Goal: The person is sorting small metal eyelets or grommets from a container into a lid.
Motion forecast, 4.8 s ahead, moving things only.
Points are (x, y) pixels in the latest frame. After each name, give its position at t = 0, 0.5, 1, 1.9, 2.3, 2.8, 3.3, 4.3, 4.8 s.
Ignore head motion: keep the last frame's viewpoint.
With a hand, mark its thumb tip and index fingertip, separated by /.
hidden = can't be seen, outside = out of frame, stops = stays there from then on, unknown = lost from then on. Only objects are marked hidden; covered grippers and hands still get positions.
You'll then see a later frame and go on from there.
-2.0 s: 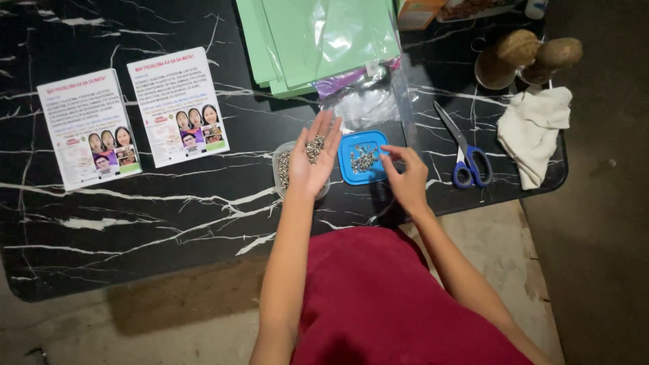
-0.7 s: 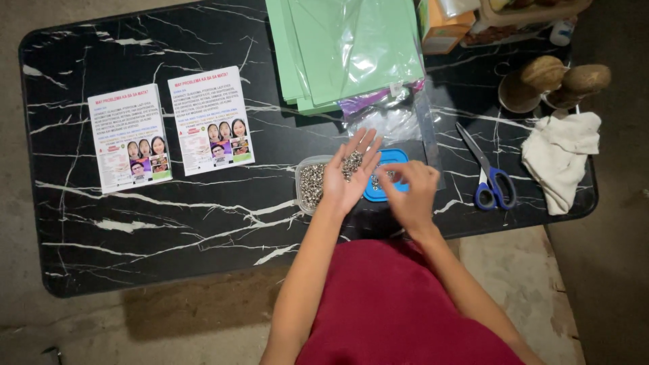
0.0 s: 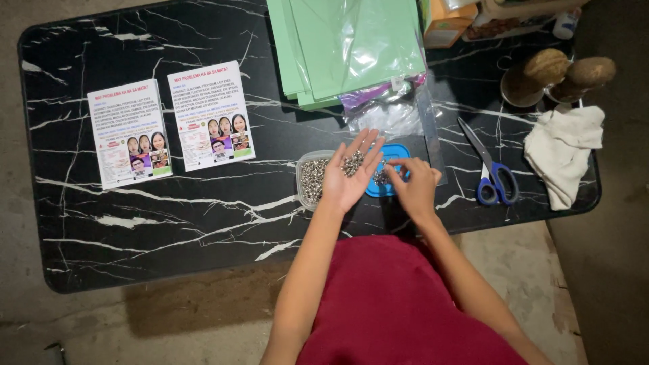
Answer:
right hand: (389, 167)/(394, 163) (356, 179)/(362, 174) (387, 168)/(395, 159) (399, 163)/(403, 163) (383, 168)/(387, 164) (359, 177)/(366, 169) (365, 173)/(375, 167) (362, 164)/(371, 161) (389, 166)/(395, 161)

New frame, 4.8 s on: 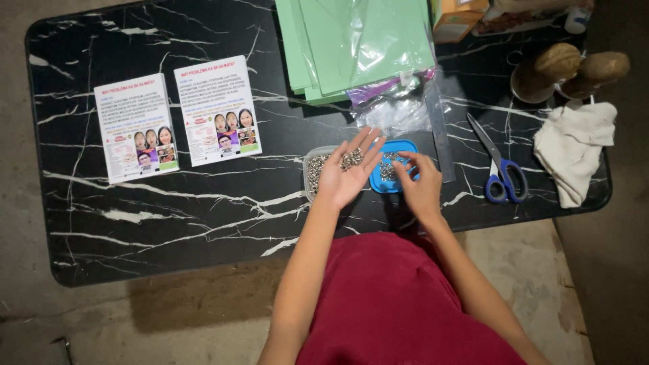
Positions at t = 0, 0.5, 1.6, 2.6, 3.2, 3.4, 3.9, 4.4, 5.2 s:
handful of small metal eyelets: (352, 159) (355, 163) (360, 165) (358, 163) (360, 166) (363, 166) (358, 164) (364, 166) (352, 163)
left hand: (346, 141)/(369, 127) (352, 144)/(376, 133) (357, 145)/(381, 134) (354, 146)/(375, 133) (355, 148)/(377, 136) (361, 148)/(381, 138) (354, 145)/(375, 133) (364, 144)/(387, 134) (350, 146)/(371, 133)
right hand: (395, 162)/(401, 156) (374, 165)/(380, 161) (375, 161)/(380, 156) (403, 165)/(406, 162) (373, 161)/(376, 152) (378, 158)/(381, 152) (398, 161)/(400, 153) (374, 171)/(377, 160) (402, 156)/(406, 157)

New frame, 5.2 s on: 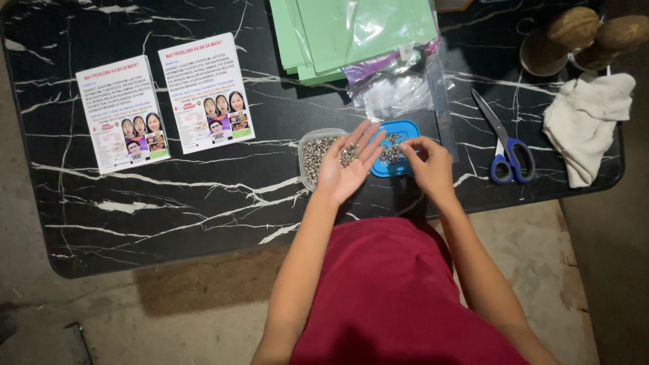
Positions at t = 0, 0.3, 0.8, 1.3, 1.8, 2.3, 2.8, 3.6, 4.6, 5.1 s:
right hand: (402, 146)/(406, 146) (403, 149)/(403, 150) (403, 144)/(405, 143) (401, 139)/(404, 135) (360, 162)/(366, 151) (367, 155)/(372, 149) (394, 147)/(395, 140) (382, 144)/(386, 138) (395, 151)/(398, 146) (363, 163)/(369, 158)

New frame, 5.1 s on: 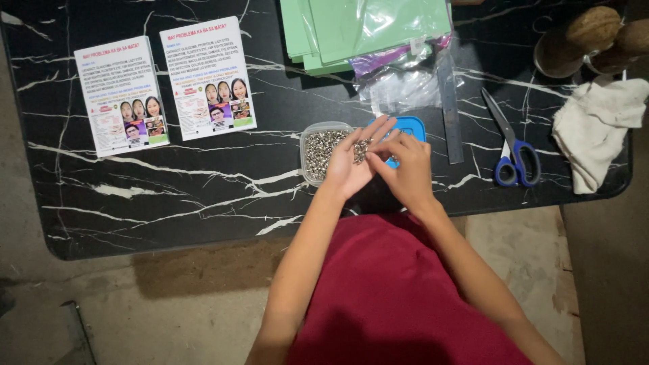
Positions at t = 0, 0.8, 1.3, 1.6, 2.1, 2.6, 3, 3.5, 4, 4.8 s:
right hand: (368, 159)/(374, 153) (393, 148)/(400, 146) (365, 158)/(372, 150) (367, 155)/(374, 150) (404, 147)/(406, 141) (372, 160)/(377, 153) (408, 139)/(411, 138) (378, 158)/(387, 151) (362, 173)/(373, 164) (364, 172)/(372, 164)

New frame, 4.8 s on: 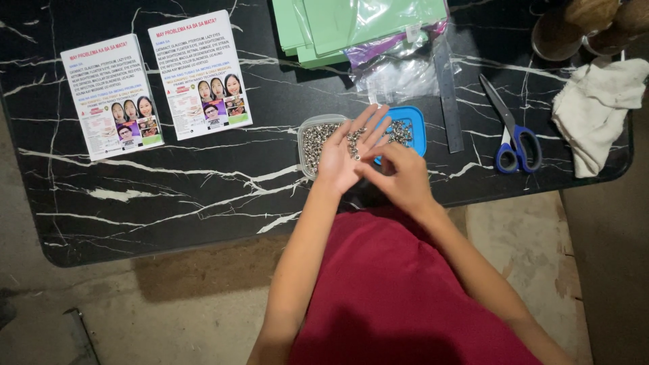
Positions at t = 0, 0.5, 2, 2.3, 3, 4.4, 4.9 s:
right hand: (363, 165)/(371, 157) (394, 146)/(400, 142) (367, 151)/(371, 144) (392, 140)/(396, 134) (395, 145)/(404, 144) (366, 152)/(372, 145) (372, 146)/(380, 139)

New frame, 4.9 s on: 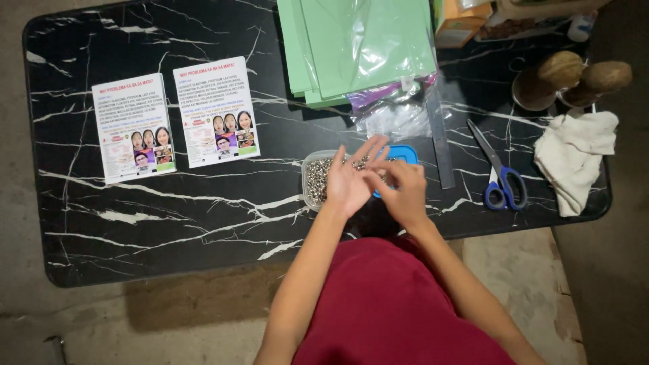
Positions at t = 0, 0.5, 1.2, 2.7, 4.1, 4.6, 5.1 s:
left hand: (344, 145)/(378, 135) (340, 148)/(372, 138) (342, 149)/(374, 141) (353, 149)/(387, 144) (358, 159)/(382, 136) (355, 146)/(386, 136) (358, 149)/(387, 138)
right hand: (371, 173)/(378, 167) (396, 177)/(400, 171) (397, 171)/(402, 170) (393, 167)/(397, 160) (405, 170)/(407, 166) (373, 176)/(378, 167) (378, 171)/(384, 167)

